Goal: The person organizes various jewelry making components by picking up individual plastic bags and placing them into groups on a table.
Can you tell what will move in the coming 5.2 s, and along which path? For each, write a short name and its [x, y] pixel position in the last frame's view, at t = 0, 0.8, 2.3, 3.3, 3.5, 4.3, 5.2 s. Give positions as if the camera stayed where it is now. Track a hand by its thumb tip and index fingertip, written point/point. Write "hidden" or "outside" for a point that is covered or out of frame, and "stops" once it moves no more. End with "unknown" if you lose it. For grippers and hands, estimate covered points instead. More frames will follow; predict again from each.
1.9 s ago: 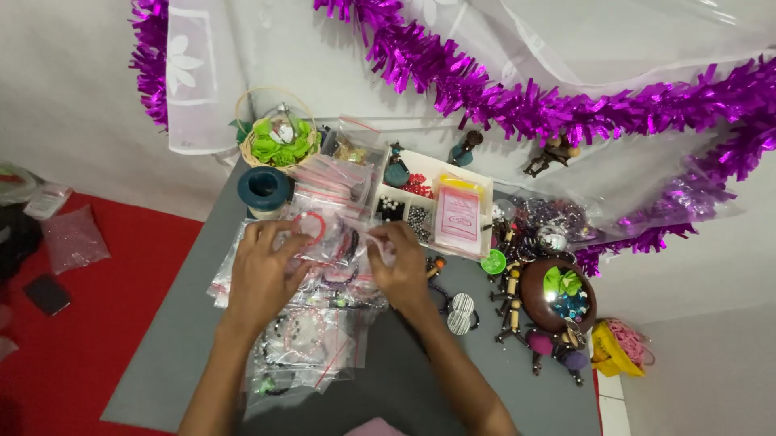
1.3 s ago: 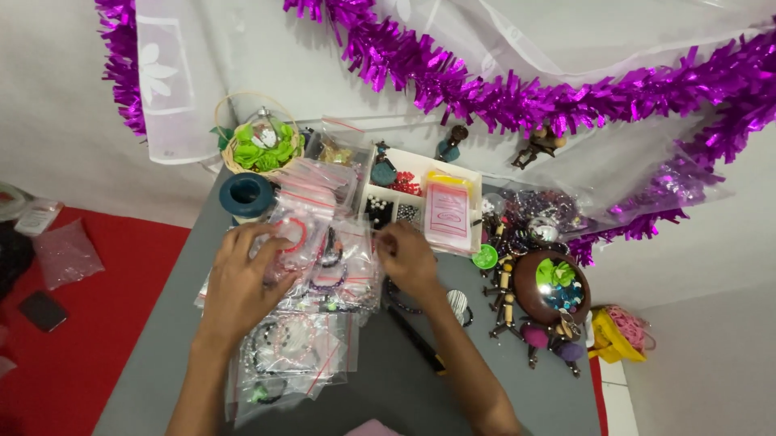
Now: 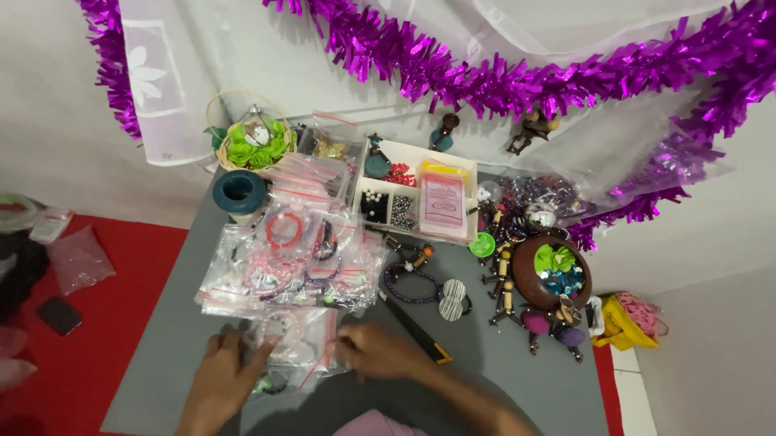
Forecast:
bagged pale pink bead bracelet: [291, 335] [281, 346] [316, 336] stops
left hand: [272, 340]/[253, 355] [254, 348]/[243, 356] [335, 317]/[332, 307] [346, 329]/[345, 322] [322, 333]/[321, 325] [320, 336]/[321, 328] [312, 332]/[311, 321]
right hand: [336, 348]/[338, 357] [307, 373]/[314, 335] [432, 339]/[434, 349] [412, 280]/[410, 272] [404, 268]/[403, 262] [452, 230]/[450, 229] [453, 239]/[455, 238]

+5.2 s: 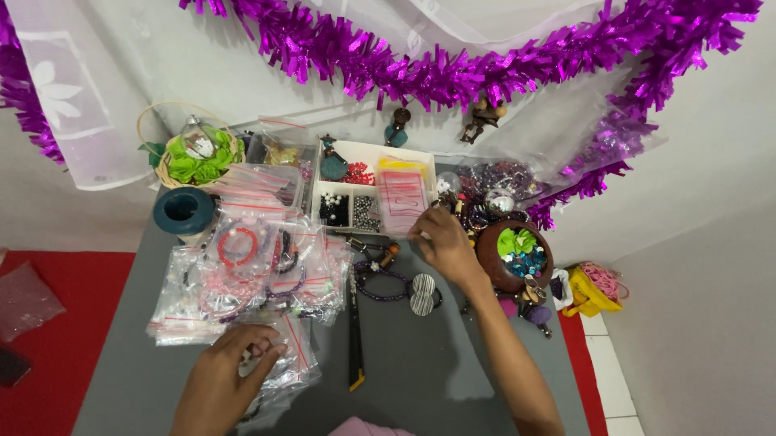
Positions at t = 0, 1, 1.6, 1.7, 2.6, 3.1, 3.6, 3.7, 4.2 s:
clear zip bag with red seal: [403, 208] [393, 272] [380, 275] [376, 274] [414, 267] [395, 291] [379, 300] [384, 296] [394, 291]
clear zip bag with red seal: [403, 208] [393, 272] [380, 274] [376, 274] hidden hidden hidden hidden hidden
left hand: [278, 351]/[276, 339] [358, 294]/[357, 290] [352, 283]/[346, 287] [350, 283]/[344, 285] [338, 284]/[309, 247] [391, 319]/[388, 313] [369, 310]/[369, 308] [363, 313]/[358, 313] [392, 323]/[376, 288]
right hand: [415, 236]/[417, 235] [439, 241]/[435, 238] [425, 252]/[415, 241] [413, 251]/[420, 229] [428, 273]/[429, 274] [378, 330]/[393, 330] [405, 304]/[404, 314] [410, 308]/[415, 319] [411, 312]/[403, 284]

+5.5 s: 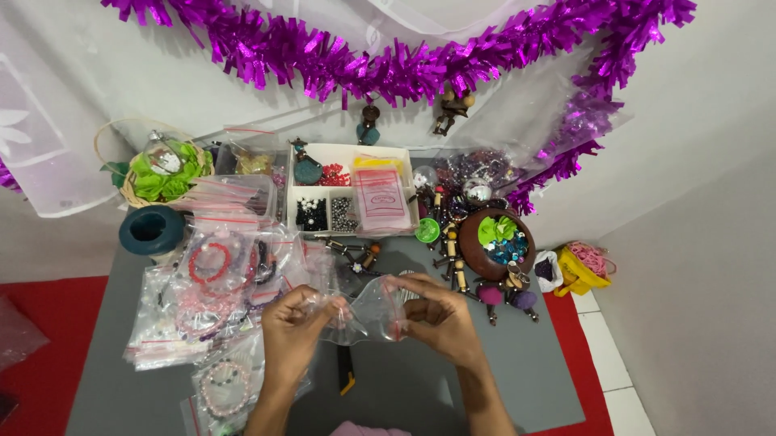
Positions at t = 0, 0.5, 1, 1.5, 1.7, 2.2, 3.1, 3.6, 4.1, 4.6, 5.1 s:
purple bead bracelet: [360, 293] [360, 293] [360, 293] [360, 293] [361, 295] [383, 260] [316, 354] [315, 338] [335, 323] [360, 341] [343, 326]
clear zip bag with red seal: [364, 312] [348, 305] [345, 319] [312, 304] [311, 308] [324, 307] [335, 313] [334, 309] [347, 304] [370, 316] [354, 305]
left hand: [340, 302]/[338, 302] [325, 300]/[323, 279] [373, 337]/[355, 285] [336, 319]/[308, 272] [336, 324]/[308, 273] [348, 323]/[322, 268] [369, 317]/[333, 260] [366, 307]/[326, 256] [379, 309]/[333, 261] [369, 333]/[380, 297] [355, 303]/[359, 282]
right hand: [394, 325]/[390, 280] [385, 318]/[383, 274] [374, 314]/[359, 301] [367, 274]/[358, 258] [364, 268]/[363, 264] [393, 232]/[383, 224] [359, 268]/[349, 253] [349, 279]/[357, 275] [355, 282]/[358, 274] [377, 283]/[367, 274] [368, 279]/[354, 258]

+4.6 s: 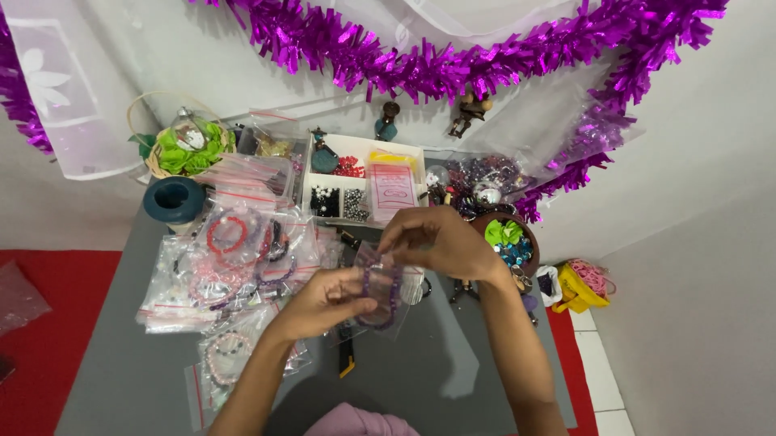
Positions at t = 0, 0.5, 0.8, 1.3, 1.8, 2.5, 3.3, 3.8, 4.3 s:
purple bead bracelet: [378, 294] [365, 278] [351, 263] [358, 266] [368, 267] [376, 273] [387, 279] [395, 281] [396, 271]
clear zip bag with red seal: [380, 292] [365, 279] [354, 264] [362, 261] [368, 268] [372, 268] [384, 276] [390, 280] [393, 270]
left hand: [376, 309]/[389, 276] [365, 280]/[371, 261] [354, 268]/[353, 248] [350, 276]/[345, 257] [362, 277]/[366, 251] [354, 256]/[363, 257] [379, 262]/[380, 260] [388, 264]/[391, 261] [380, 257]/[381, 251]
right hand: [390, 259]/[381, 249] [382, 253]/[371, 233] [377, 278]/[377, 251] [380, 270]/[385, 254] [396, 241]/[394, 233] [384, 271]/[389, 242] [384, 263]/[387, 260] [404, 258]/[402, 262] [415, 253]/[419, 257]

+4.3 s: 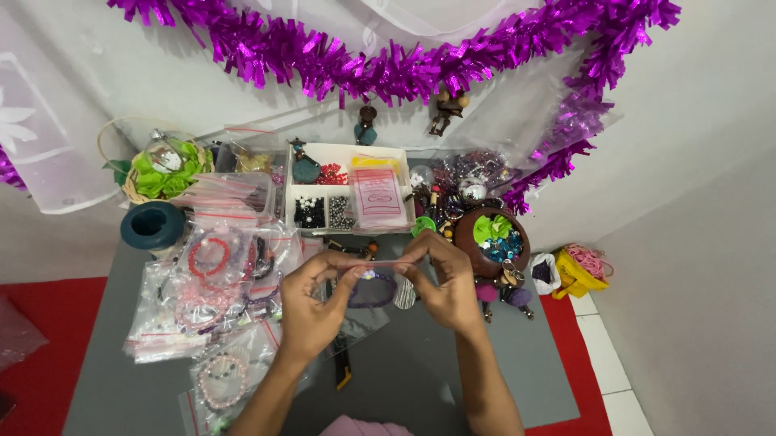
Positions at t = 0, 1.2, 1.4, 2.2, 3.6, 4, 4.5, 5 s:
purple bead bracelet: [370, 289] [355, 303] [292, 329] hidden [212, 377] stops
clear zip bag with red seal: [370, 287] [354, 302] [298, 323] [265, 371] [219, 372] stops
clear zip bag with red seal: [359, 325] [359, 325] [359, 325] [359, 325] [371, 278] [370, 279] [361, 267] [376, 279]
left hand: [361, 270]/[362, 264] [345, 297]/[345, 280] [291, 317]/[293, 300] [262, 334]/[263, 326] [352, 316]/[357, 301] [359, 301]/[353, 310] [352, 301]/[343, 311] [350, 290]/[346, 257]
right hand: [396, 263]/[401, 267] [376, 284]/[380, 278] [383, 280]/[381, 264] [374, 298]/[378, 295] [359, 316]/[358, 312] [368, 298]/[369, 303] [379, 285]/[361, 287] [401, 301]/[397, 274]

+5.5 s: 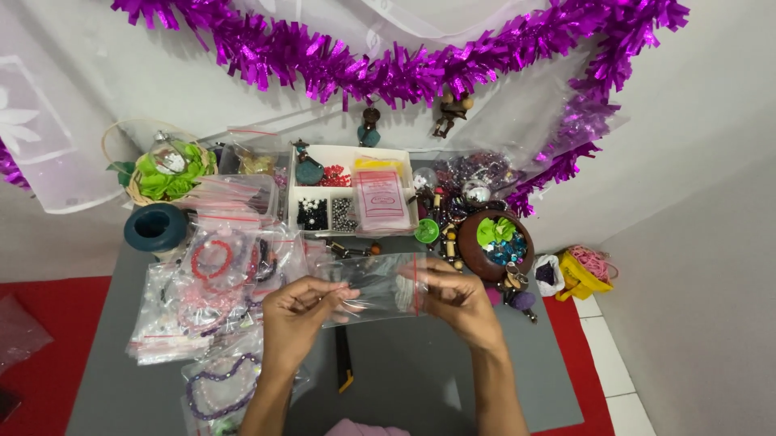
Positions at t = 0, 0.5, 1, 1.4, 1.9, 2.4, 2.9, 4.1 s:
clear zip bag with red seal: [376, 287] [381, 289] [378, 248] [380, 240] [375, 247] [379, 244] [377, 248] [353, 244]
striped disc hair tie: [407, 292] [407, 292] [407, 292] [407, 292] [407, 292] [407, 292] [407, 292] [408, 274]
left hand: [344, 292]/[344, 291] [363, 291]/[359, 284] [341, 242]/[343, 233] [352, 248]/[346, 219] [356, 237]/[348, 225] [361, 258]/[350, 214] [392, 282]/[332, 175] [367, 267]/[354, 206]
right hand: [416, 296]/[407, 271] [413, 289]/[406, 273] [399, 265]/[403, 225] [412, 258]/[416, 221] [400, 252]/[397, 236] [414, 250]/[409, 241] [398, 265]/[395, 231] [411, 276]/[407, 264]

